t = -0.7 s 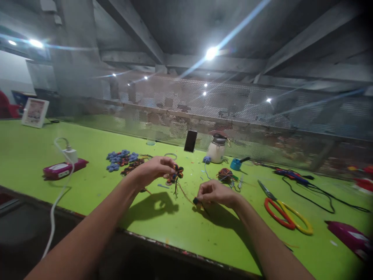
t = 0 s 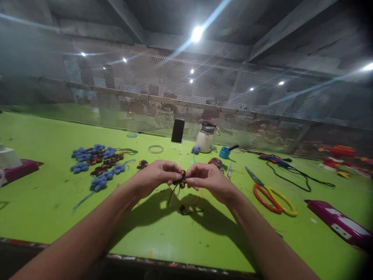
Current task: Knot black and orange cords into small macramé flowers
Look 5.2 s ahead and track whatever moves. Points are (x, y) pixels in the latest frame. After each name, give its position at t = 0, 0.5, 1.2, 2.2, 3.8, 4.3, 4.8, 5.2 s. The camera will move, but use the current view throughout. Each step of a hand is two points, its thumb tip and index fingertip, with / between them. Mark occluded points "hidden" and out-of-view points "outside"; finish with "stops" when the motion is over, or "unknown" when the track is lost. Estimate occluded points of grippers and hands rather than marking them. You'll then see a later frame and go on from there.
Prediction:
black and orange cord flower piece: (181, 180) (180, 178) (180, 182) (173, 167) (172, 174) (158, 161) (176, 172) (177, 171)
small dark cord bundle: (184, 209) (184, 209) (184, 209) (182, 203) (118, 191) stops
left hand: (183, 178)/(184, 176) (182, 177)/(183, 169) (183, 178)/(182, 179) (175, 167)/(172, 164) (178, 168)/(174, 171) (163, 154)/(162, 155) (177, 168)/(176, 171) (179, 167)/(178, 171)
right hand: (186, 181)/(186, 178) (187, 172)/(186, 177) (183, 176)/(185, 184) (185, 206)/(187, 206) (229, 168)/(231, 170) (243, 163)/(245, 161) (222, 153)/(223, 150) (205, 164)/(202, 160)

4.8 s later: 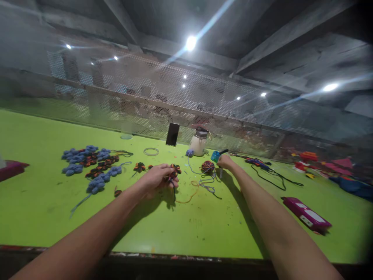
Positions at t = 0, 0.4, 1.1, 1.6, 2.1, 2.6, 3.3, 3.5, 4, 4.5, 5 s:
black and orange cord flower piece: (174, 173) (176, 173) (184, 180) (185, 182) (185, 180) (185, 180) (185, 181) (185, 181) (186, 174) (185, 182) (185, 182)
green-handled crochet hook: hidden (203, 159) (203, 177) (203, 179) (203, 180) (203, 180) (204, 180) (203, 179) (203, 168) (200, 175) (198, 174)
left hand: (176, 169)/(175, 172) (179, 169)/(177, 172) (185, 176)/(185, 180) (185, 176)/(186, 181) (185, 174)/(184, 178) (185, 174)/(184, 178) (185, 175)/(185, 179) (185, 175)/(185, 179) (185, 170)/(184, 175) (190, 175)/(189, 180) (191, 175)/(190, 179)
right hand: (214, 156)/(215, 154) (203, 166)/(200, 162) (197, 179)/(190, 179) (195, 179)/(190, 181) (194, 180)/(192, 186) (193, 181)/(193, 187) (193, 181)/(194, 189) (193, 180)/(195, 189) (199, 169)/(197, 173) (190, 185)/(190, 182) (191, 179)/(191, 182)

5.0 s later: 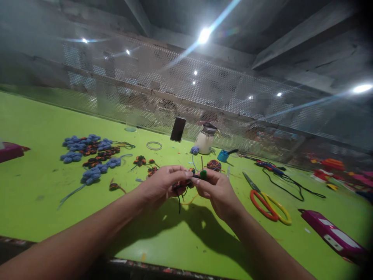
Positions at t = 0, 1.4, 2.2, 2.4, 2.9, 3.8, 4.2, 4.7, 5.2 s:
black and orange cord flower piece: (186, 183) (186, 175) (189, 181) (191, 181) (187, 175) (190, 167) (188, 170) stops
green-handled crochet hook: (203, 174) (212, 178) (209, 180) (210, 180) (210, 178) (209, 173) (208, 175) hidden hidden
left hand: (194, 176)/(193, 179) (189, 172)/(191, 176) (191, 179)/(196, 180) (191, 177)/(193, 179) (176, 162)/(188, 167) (179, 167)/(176, 158) (178, 167)/(180, 155) (176, 167)/(182, 166) (176, 161)/(178, 161)
right hand: (193, 180)/(194, 183) (203, 176)/(195, 173) (201, 179)/(195, 184) (200, 179)/(194, 182) (198, 179)/(193, 184) (202, 174)/(198, 178) (199, 175)/(195, 180) (195, 176)/(193, 183) (194, 176)/(192, 182)

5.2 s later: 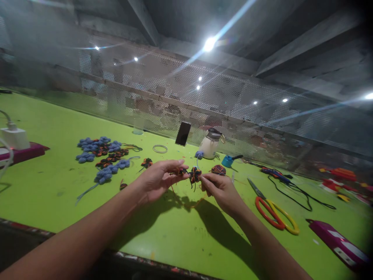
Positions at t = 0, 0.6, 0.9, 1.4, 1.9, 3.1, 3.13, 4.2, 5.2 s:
black and orange cord flower piece: (194, 175) (192, 176) (196, 173) (193, 175) (185, 180) (188, 183) (188, 183) (195, 188) (194, 189)
left hand: (185, 165)/(186, 165) (182, 160)/(181, 158) (177, 157)/(178, 153) (176, 159)/(177, 153) (185, 169)/(188, 169) (194, 173)/(190, 173) (194, 176)/(190, 173) (190, 185)/(196, 180) (192, 186)/(195, 183)
right hand: (201, 179)/(198, 186) (199, 180)/(198, 189) (204, 177)/(201, 185) (200, 178)/(198, 184) (195, 184)/(191, 188) (194, 185)/(191, 191) (195, 184)/(191, 191) (202, 188)/(198, 192) (202, 189)/(198, 194)

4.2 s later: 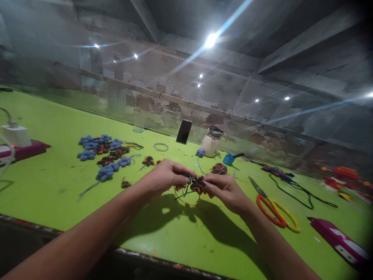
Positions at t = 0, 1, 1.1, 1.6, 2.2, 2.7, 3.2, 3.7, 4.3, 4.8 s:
black and orange cord flower piece: (196, 185) (196, 187) (196, 187) (196, 187) (194, 190) (192, 188) (192, 190) (188, 188) (188, 182) (185, 177)
green-handled crochet hook: (214, 184) (216, 186) (216, 187) (218, 186) (219, 187) (217, 187) (213, 192) (204, 190) (203, 187) (206, 185)
left hand: (192, 183)/(198, 178) (194, 184)/(197, 180) (194, 184)/(197, 180) (193, 183)/(197, 179) (195, 187)/(199, 182) (194, 186)/(199, 181) (191, 188)/(198, 183) (189, 191)/(197, 176) (187, 184)/(194, 175) (186, 181)/(191, 168)
right hand: (204, 185)/(200, 190) (203, 187)/(200, 191) (204, 187)/(201, 191) (207, 186)/(204, 189) (211, 189)/(206, 190) (209, 189)/(206, 194) (214, 195)/(205, 192) (209, 191)/(209, 197) (208, 191)/(210, 198) (208, 185)/(208, 194)

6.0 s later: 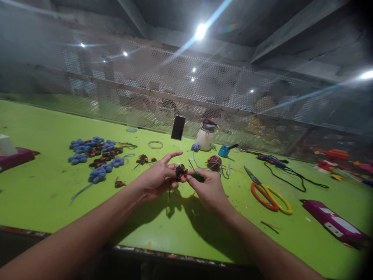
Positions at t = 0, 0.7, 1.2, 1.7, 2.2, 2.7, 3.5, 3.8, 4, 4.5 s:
black and orange cord flower piece: (181, 173) (182, 174) (185, 177) (184, 170) (185, 172) (183, 174) (185, 183) stops
green-handled crochet hook: (198, 176) (197, 174) (198, 173) (216, 163) (201, 172) (204, 171) (209, 167) stops
left hand: (180, 179)/(183, 153) (182, 174)/(181, 156) (185, 176)/(185, 160) (184, 173)/(182, 158) (189, 173)/(187, 160) (186, 172)/(187, 164) (194, 182)/(194, 182) (193, 180)/(196, 182) (193, 180)/(195, 180) (189, 179)/(193, 177)
right hand: (187, 176)/(183, 178) (188, 176)/(185, 175) (197, 176)/(197, 177) (207, 168)/(202, 165) (191, 173)/(192, 177) (192, 172)/(193, 175) (198, 165)/(200, 169) (199, 165)/(201, 170) (199, 165)/(201, 170) (196, 167)/(199, 170)

